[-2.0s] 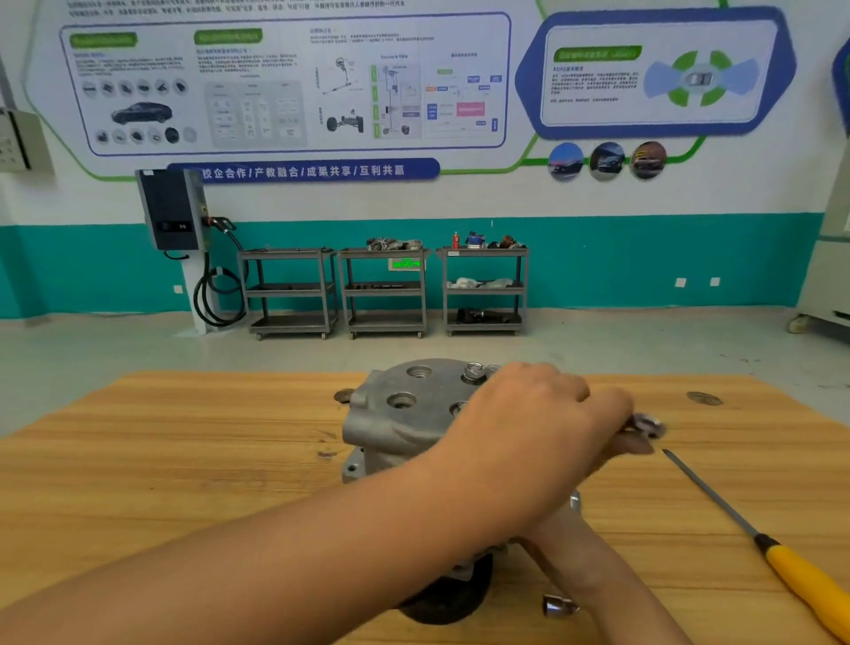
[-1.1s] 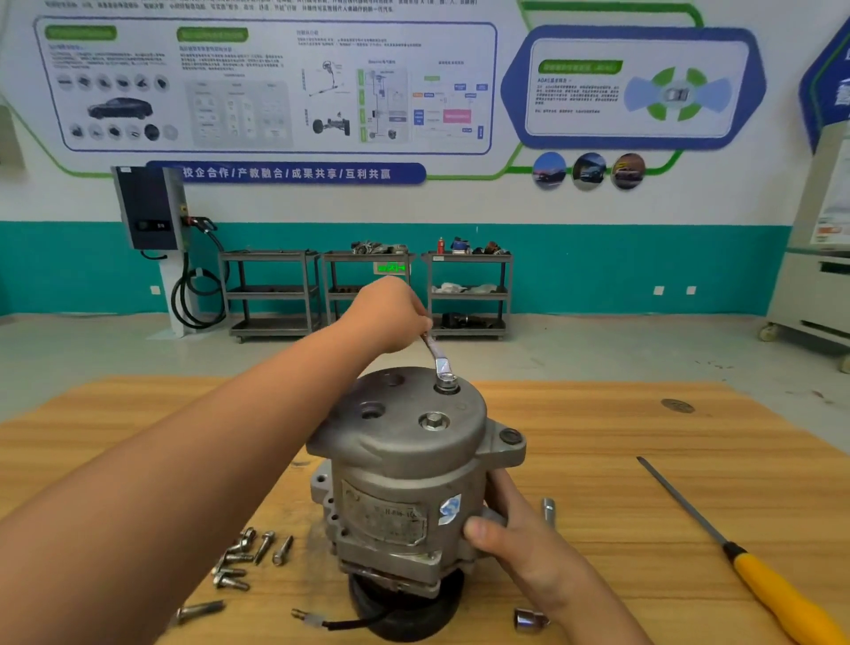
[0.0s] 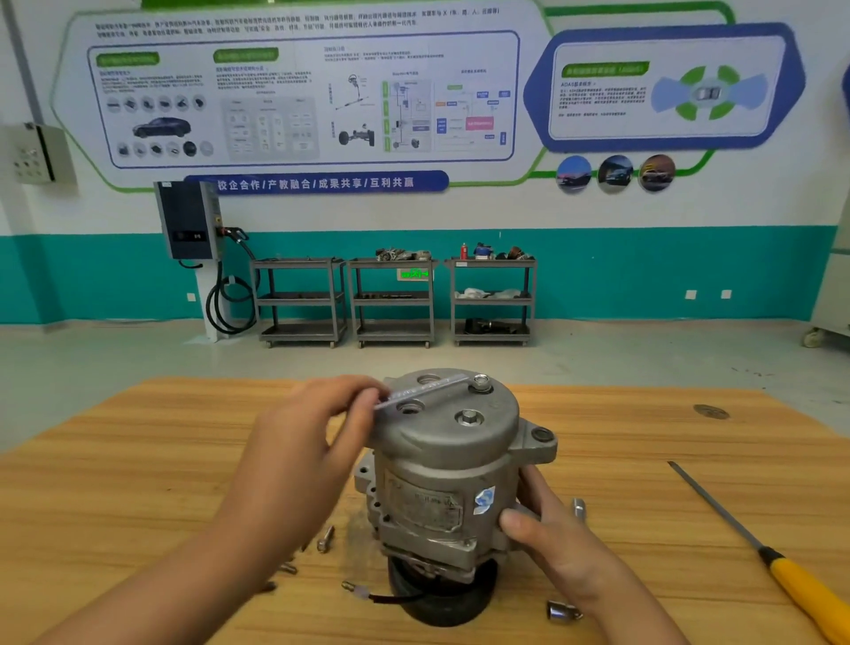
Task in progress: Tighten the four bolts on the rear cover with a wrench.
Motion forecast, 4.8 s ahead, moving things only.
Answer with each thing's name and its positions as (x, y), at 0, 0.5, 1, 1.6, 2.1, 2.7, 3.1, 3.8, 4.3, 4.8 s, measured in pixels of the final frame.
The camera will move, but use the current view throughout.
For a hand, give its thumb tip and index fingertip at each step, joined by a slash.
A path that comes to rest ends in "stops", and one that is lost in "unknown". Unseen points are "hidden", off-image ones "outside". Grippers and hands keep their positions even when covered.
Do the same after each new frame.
silver offset ring wrench: (422, 391) (441, 346) (442, 360) (446, 395) (432, 353) (599, 361) (505, 471) (424, 357) (451, 372) (501, 400)
gray metal compressor: (449, 489) (444, 486) (455, 504) (449, 488) (441, 486) (447, 495) (418, 435) (439, 486) (453, 497) (447, 493)
left hand: (378, 397)/(400, 387) (423, 316)/(423, 319) (599, 343)/(643, 331) (415, 423)/(450, 416) (410, 320)/(422, 326) (562, 364)/(626, 330) (597, 474)/(545, 491) (396, 326)/(407, 333) (574, 346)/(571, 345) (616, 467)/(585, 502)
right hand: (492, 528)/(479, 448) (488, 533)/(478, 453) (491, 529)/(482, 446) (497, 535)/(479, 448) (488, 528)/(480, 452) (489, 528)/(484, 443) (470, 518)/(474, 472) (485, 532)/(483, 445) (486, 524)/(485, 441) unknown

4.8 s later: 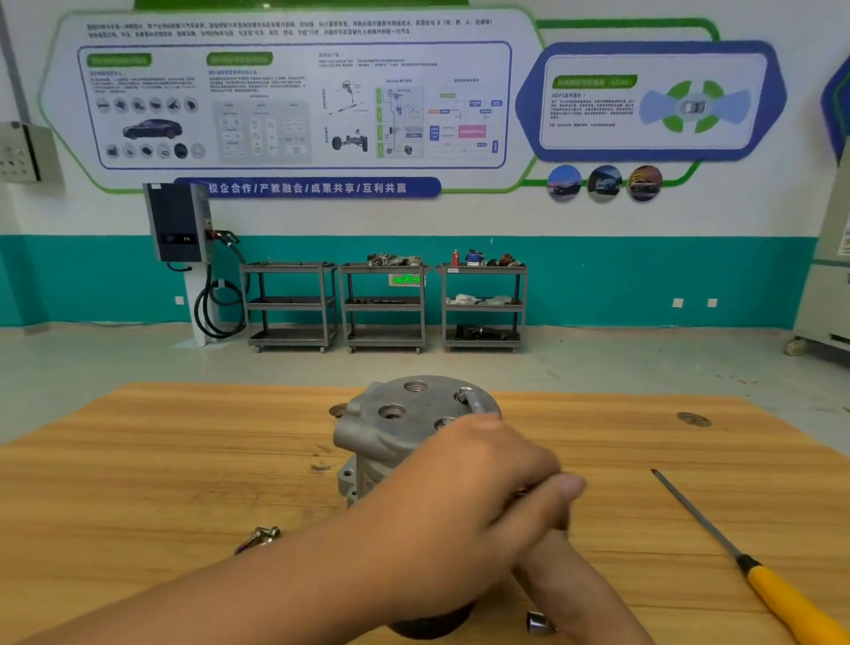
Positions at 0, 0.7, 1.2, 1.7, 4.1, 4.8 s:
silver offset ring wrench: (478, 410) (421, 358) (512, 387) hidden hidden (101, 576)
gray metal compressor: (428, 502) (420, 496) (440, 531) hidden hidden (433, 492)
left hand: (589, 478)/(560, 512) (405, 328)/(408, 336) (616, 391)/(626, 372) unknown

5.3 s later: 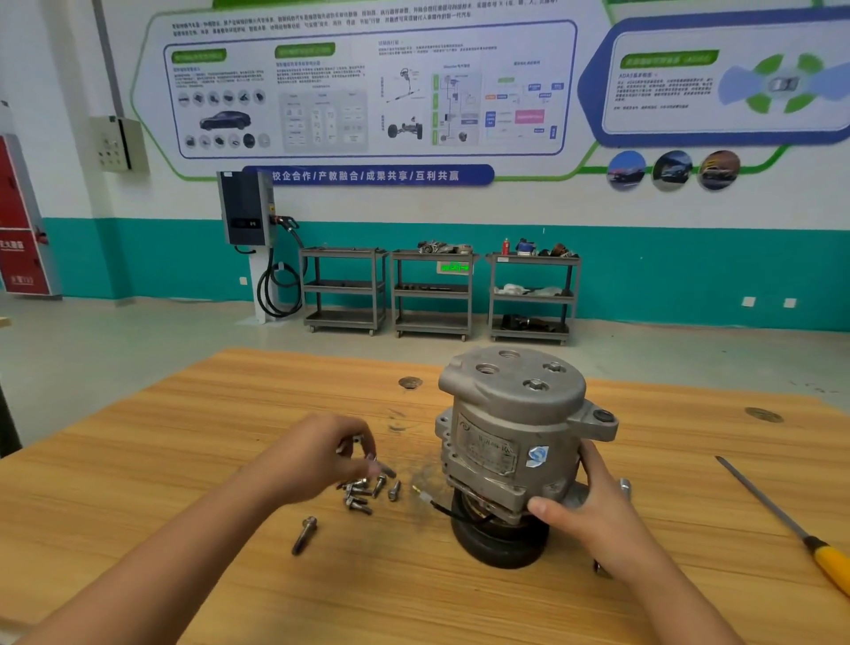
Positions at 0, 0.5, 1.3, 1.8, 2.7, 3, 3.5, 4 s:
silver offset ring wrench: (348, 443) (413, 311) (428, 337) (468, 332) (424, 271) (431, 287) (445, 310) (442, 330)
silver flange bolt: (381, 468) (489, 319) (493, 346) stops
left hand: (387, 468)/(380, 457) (497, 302)/(490, 286) (501, 343)/(504, 328) (494, 337)/(505, 331) (382, 174)/(385, 220) (376, 218)/(382, 255) (397, 246)/(393, 288) (389, 278)/(384, 317)
right hand: (518, 508)/(544, 438) (524, 509)/(543, 434) (566, 450)/(570, 423) (565, 448)/(536, 441) (564, 451)/(535, 446) (562, 448)/(531, 440) (560, 447)/(533, 438) (565, 449)/(547, 446)

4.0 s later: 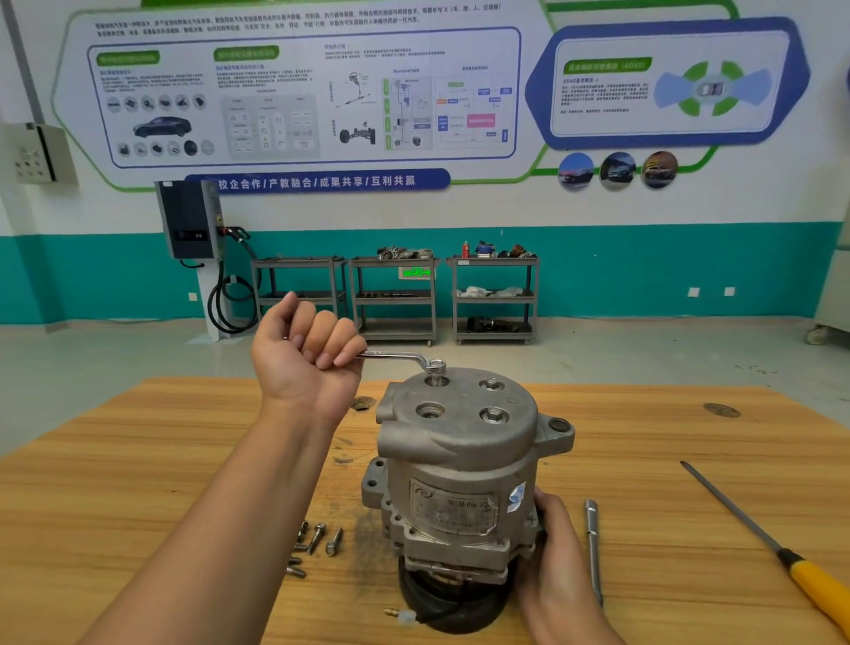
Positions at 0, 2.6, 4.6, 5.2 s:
silver offset ring wrench: (371, 355) (434, 376) (437, 373) (362, 362)
gray metal compressor: (460, 489) (476, 493) (476, 489) (452, 491)
left hand: (302, 296)/(295, 345) (463, 425)/(481, 462) (485, 400)/(455, 461) (294, 309)/(312, 325)
right hand: (524, 478)/(502, 480) (510, 466)/(475, 445) (500, 452)/(465, 435) (517, 493)/(489, 471)

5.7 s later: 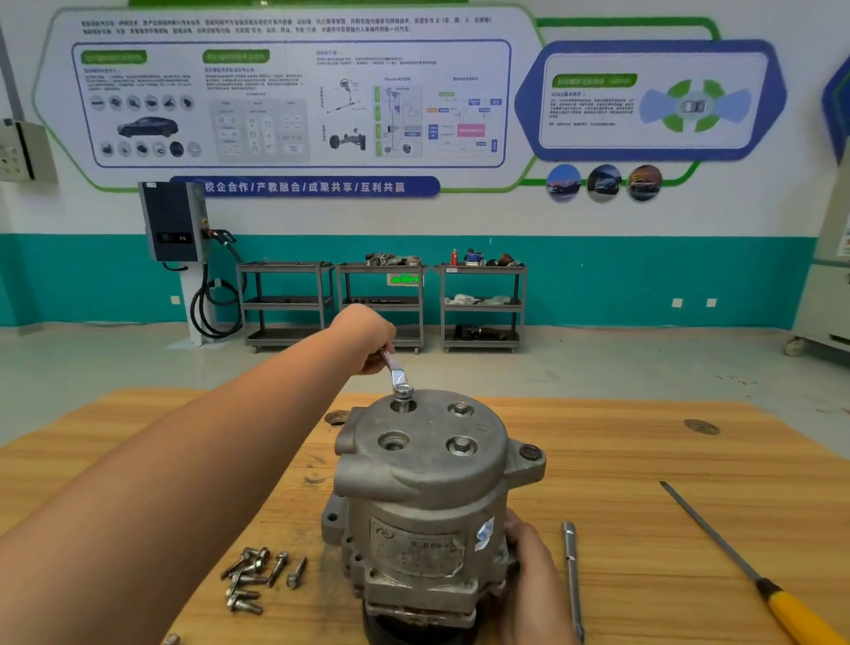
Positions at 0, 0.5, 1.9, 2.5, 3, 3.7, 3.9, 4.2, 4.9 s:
silver offset ring wrench: (446, 383) (564, 383) (432, 365) (370, 423) (339, 371) (424, 387) (458, 394) (395, 412) (390, 353)
gray metal compressor: (428, 520) (435, 520) (427, 522) (426, 521) (406, 514) (422, 522) (428, 525) (434, 527) (417, 519)
silver flange bolt: hidden hidden (406, 400) (397, 405) (385, 396) (402, 395) (409, 395) (392, 403) (396, 397)

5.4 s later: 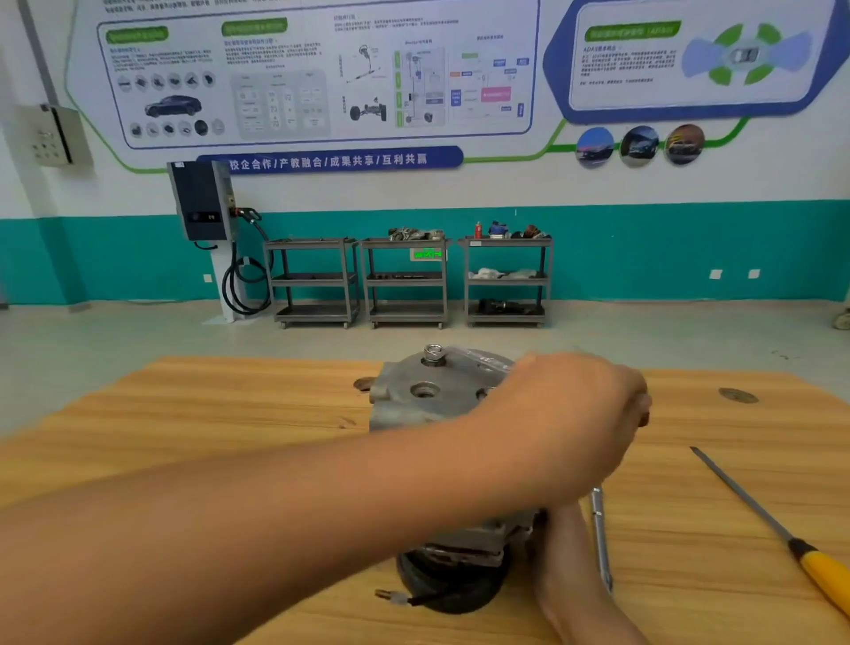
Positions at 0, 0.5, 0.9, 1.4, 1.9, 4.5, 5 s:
silver offset ring wrench: (491, 363) (342, 355) (416, 323) (480, 432) (396, 364) (487, 362) (355, 360)
silver flange bolt: (433, 355) (415, 358) (427, 358) (426, 353) (428, 356) (439, 353) (433, 356)
left hand: (643, 390)/(634, 403) (280, 335)/(309, 338) (410, 291)/(402, 303) (597, 349)/(578, 356) (390, 428)/(442, 421) (645, 384)/(613, 413) (287, 336)/(322, 347)
right hand: (528, 461)/(491, 464) (514, 469)/(480, 449) (526, 473)/(489, 444) (508, 461)/(478, 467) (524, 472)/(491, 448) unknown

